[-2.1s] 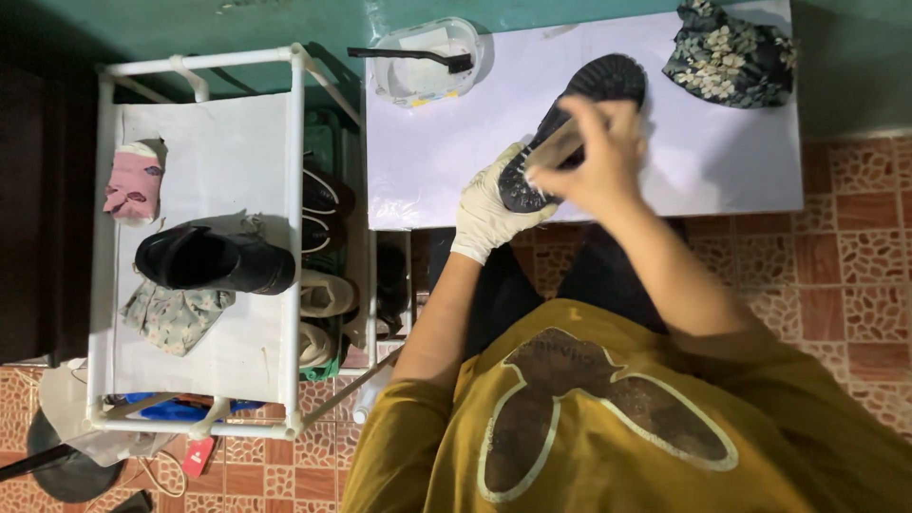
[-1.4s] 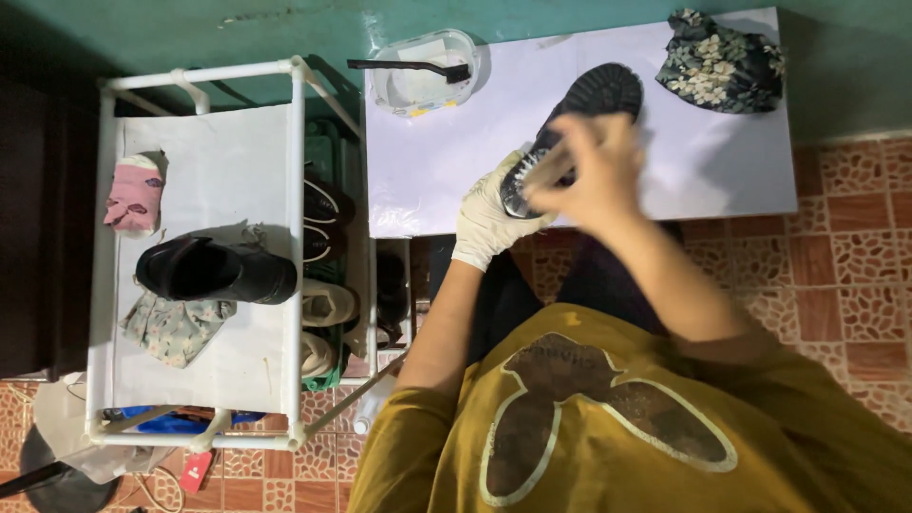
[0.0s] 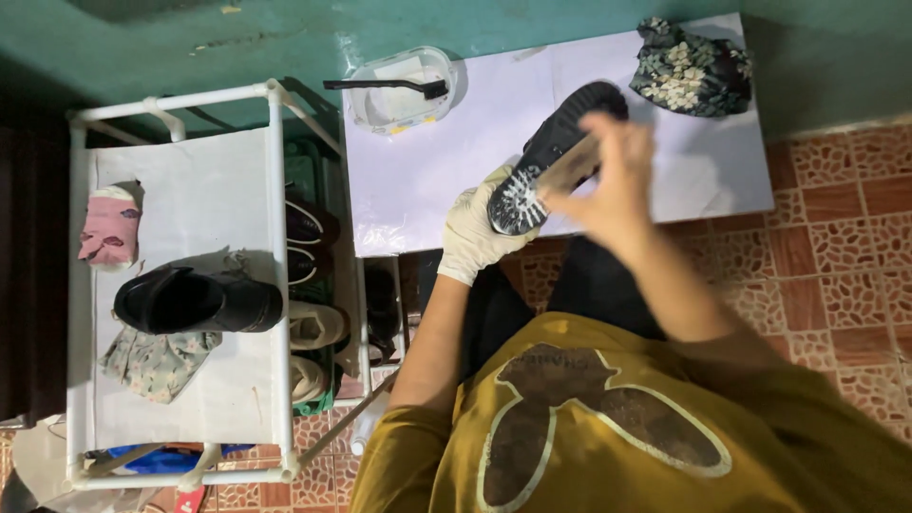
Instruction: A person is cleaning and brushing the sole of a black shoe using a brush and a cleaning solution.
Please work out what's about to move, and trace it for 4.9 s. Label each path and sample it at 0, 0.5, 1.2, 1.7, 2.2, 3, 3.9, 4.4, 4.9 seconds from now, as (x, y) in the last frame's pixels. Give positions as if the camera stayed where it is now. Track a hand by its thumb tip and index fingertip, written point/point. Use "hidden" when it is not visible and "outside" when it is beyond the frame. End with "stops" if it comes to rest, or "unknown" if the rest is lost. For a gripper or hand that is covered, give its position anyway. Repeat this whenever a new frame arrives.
wooden scrub brush: (573, 161) (537, 188) (589, 116) (565, 141) (551, 149) (508, 192) (587, 132) (602, 146) (608, 169)
left hand: (537, 235)/(512, 178) (526, 246)/(507, 167) (531, 240)/(510, 167) (531, 239)/(508, 165) (535, 240)/(511, 165) (530, 244)/(511, 168) (530, 255)/(504, 167) (534, 250)/(510, 169) (541, 243)/(518, 162)
right hand: (545, 195)/(580, 121) (524, 212)/(555, 133) (560, 145)/(602, 71) (537, 174)/(575, 96) (523, 180)/(558, 104) (489, 214)/(508, 134) (558, 167)/(599, 83) (573, 179)/(616, 95) (586, 192)/(631, 108)

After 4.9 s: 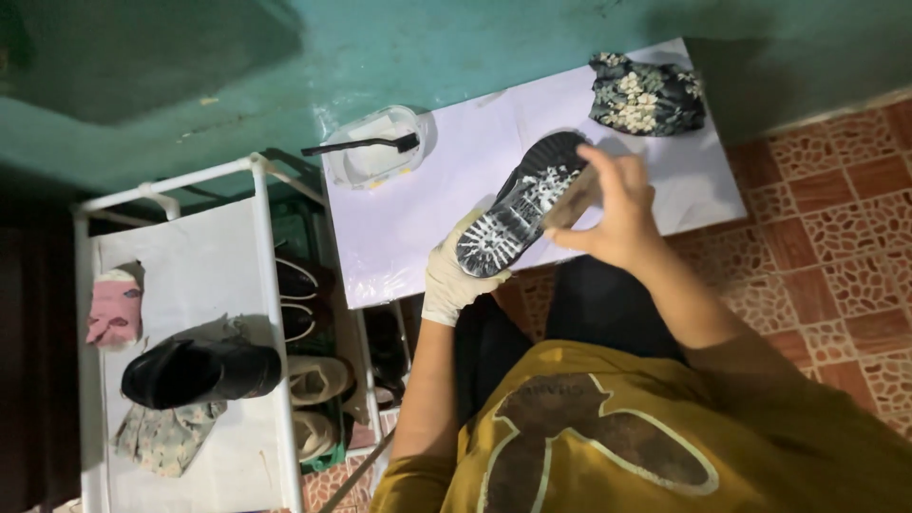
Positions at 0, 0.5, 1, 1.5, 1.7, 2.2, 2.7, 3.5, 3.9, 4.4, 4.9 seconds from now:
wooden scrub brush: (573, 200) (592, 161) (583, 147) (514, 210) (494, 224) (509, 225) (558, 162) (557, 147) (570, 131) stops
left hand: (515, 280)/(482, 206) (499, 272)/(484, 200) (510, 285)/(478, 203) stops
right hand: (556, 223)/(586, 141) (562, 190)/(600, 117) (553, 181)/(596, 103) (494, 242)/(513, 161) (478, 258)/(484, 183) (496, 254)/(505, 168) (536, 197)/(559, 119) (534, 180)/(561, 102) (543, 158)/(572, 82) (554, 152)/(581, 100) (551, 149)/(576, 122)

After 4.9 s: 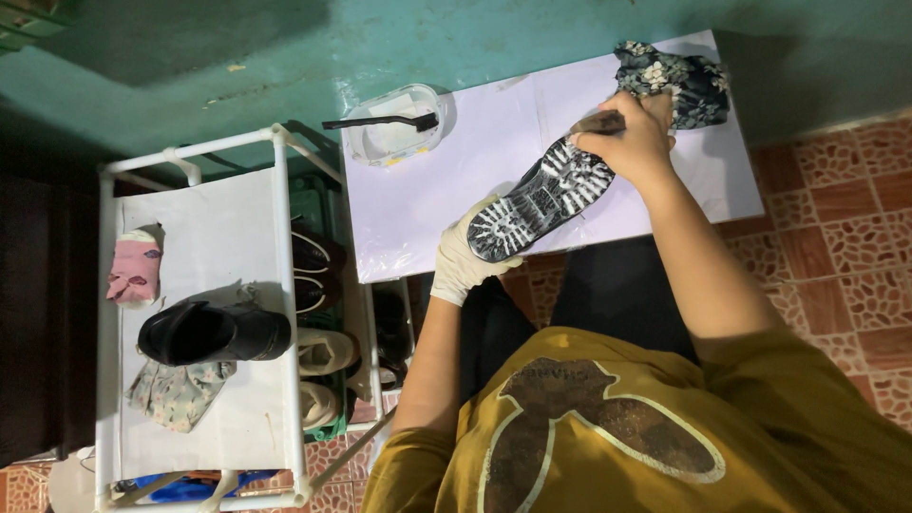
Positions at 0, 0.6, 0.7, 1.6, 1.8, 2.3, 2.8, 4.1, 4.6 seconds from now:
wooden scrub brush: (600, 124) (533, 176) (499, 211) (505, 237) (535, 206) (590, 179) (570, 167) (582, 139) (611, 112)
right hand: (574, 140)/(601, 114) (520, 205)/(531, 160) (489, 247)/(486, 191) (496, 273)/(484, 207) (520, 248)/(520, 178) (572, 218)/(589, 139) (556, 192)/(572, 130) (561, 161)/(582, 93) (574, 138)/(609, 78)

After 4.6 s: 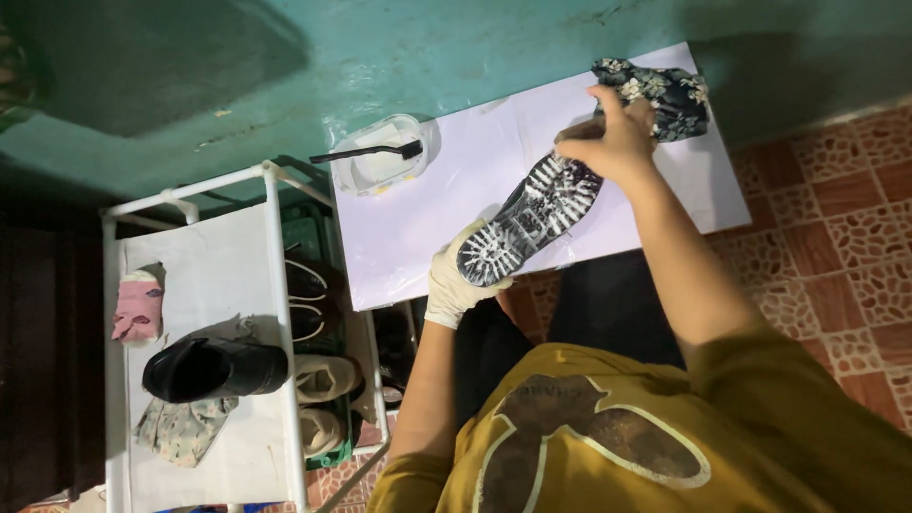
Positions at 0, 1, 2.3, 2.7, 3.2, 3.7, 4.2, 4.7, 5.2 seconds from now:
wooden scrub brush: (586, 131) (575, 136) (612, 156) (607, 166) (574, 213) (598, 189) (582, 179) (547, 200) (488, 253)
right hand: (552, 158)/(581, 98) (550, 162)/(574, 92) (585, 178)/(614, 113) (585, 192)/(612, 123) (559, 230)/(588, 156) (571, 213)/(602, 148) (561, 202)/(590, 138) (526, 229)/(551, 152) (479, 274)/(482, 200)

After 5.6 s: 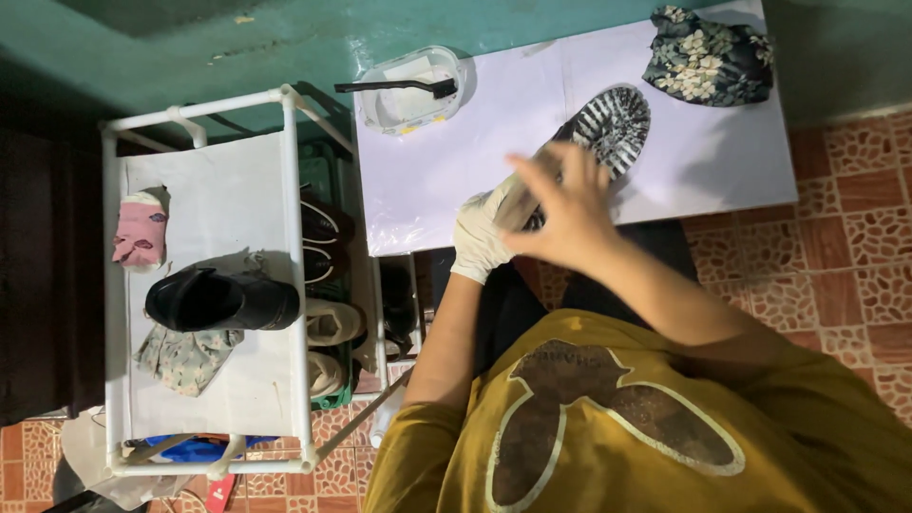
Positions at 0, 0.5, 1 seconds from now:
black boot with treaded sole: (574, 158) (564, 174) (557, 178)
wooden scrub brush: (524, 195) (633, 134) (584, 151)
right hand: (506, 229)/(507, 154) (601, 156)/(643, 84) (565, 172)/(593, 91)

